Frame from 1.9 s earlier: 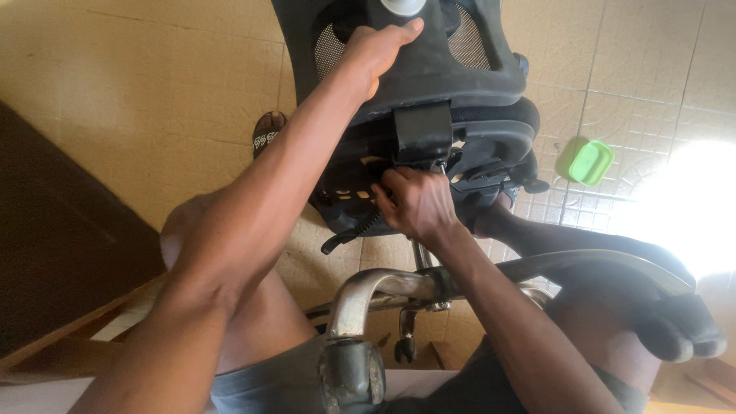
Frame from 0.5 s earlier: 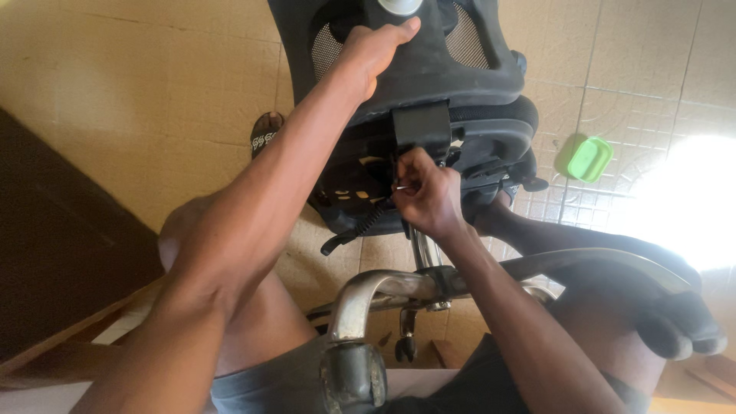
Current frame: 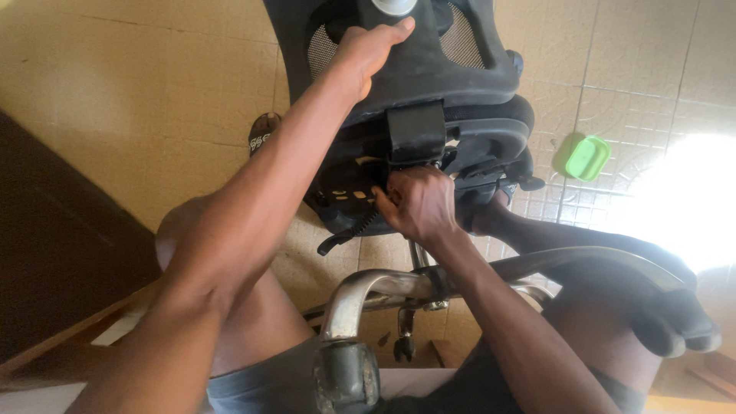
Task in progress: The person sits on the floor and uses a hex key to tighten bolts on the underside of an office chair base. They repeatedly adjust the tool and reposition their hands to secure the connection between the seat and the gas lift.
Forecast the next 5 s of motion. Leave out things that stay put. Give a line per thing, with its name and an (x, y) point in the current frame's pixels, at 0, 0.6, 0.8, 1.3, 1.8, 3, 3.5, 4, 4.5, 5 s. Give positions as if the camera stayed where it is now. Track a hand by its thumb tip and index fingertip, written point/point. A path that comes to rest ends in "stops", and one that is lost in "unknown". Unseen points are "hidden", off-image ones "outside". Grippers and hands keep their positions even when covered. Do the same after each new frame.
silver L-shaped hex key: hidden hidden hidden (418, 182) (416, 183) (378, 191) (378, 192) (378, 191) (374, 187) (374, 185)
left hand: (409, 26)/(377, 38) (408, 26)/(376, 40) (409, 26)/(376, 41) (407, 25)/(372, 39) (407, 22)/(382, 35) (405, 21)/(385, 34) stops
right hand: (379, 192)/(398, 203) (387, 187)/(395, 196) (386, 185)/(392, 191) (416, 181)/(411, 173) (437, 170)/(423, 180) (390, 173)/(381, 188) (387, 172)/(382, 192) (389, 171)/(388, 197) (389, 168)/(387, 194) (394, 166)/(388, 190)

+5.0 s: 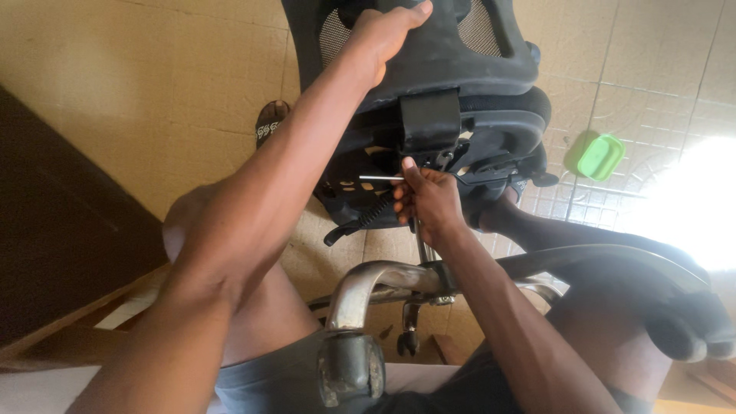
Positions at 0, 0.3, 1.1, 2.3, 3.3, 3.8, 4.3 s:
silver L-shaped hex key: (385, 178) (384, 177) hidden (387, 180) (396, 187) (407, 192) (403, 183)
right hand: (407, 160)/(400, 184) (409, 157)/(398, 182) (339, 190)/(347, 185) (398, 176)/(394, 172) (411, 183)/(396, 199) (418, 167)/(417, 193) (420, 167)/(416, 194)

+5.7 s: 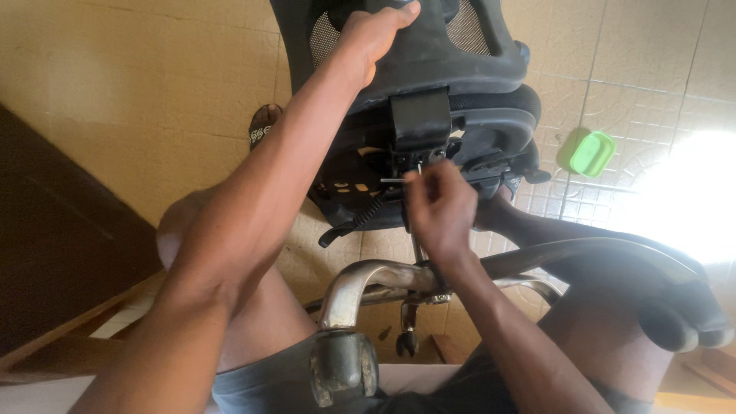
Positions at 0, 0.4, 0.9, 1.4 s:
right hand: (413, 174)/(419, 186) (363, 192)/(370, 186) (374, 174)/(387, 193) (386, 170)/(402, 191)

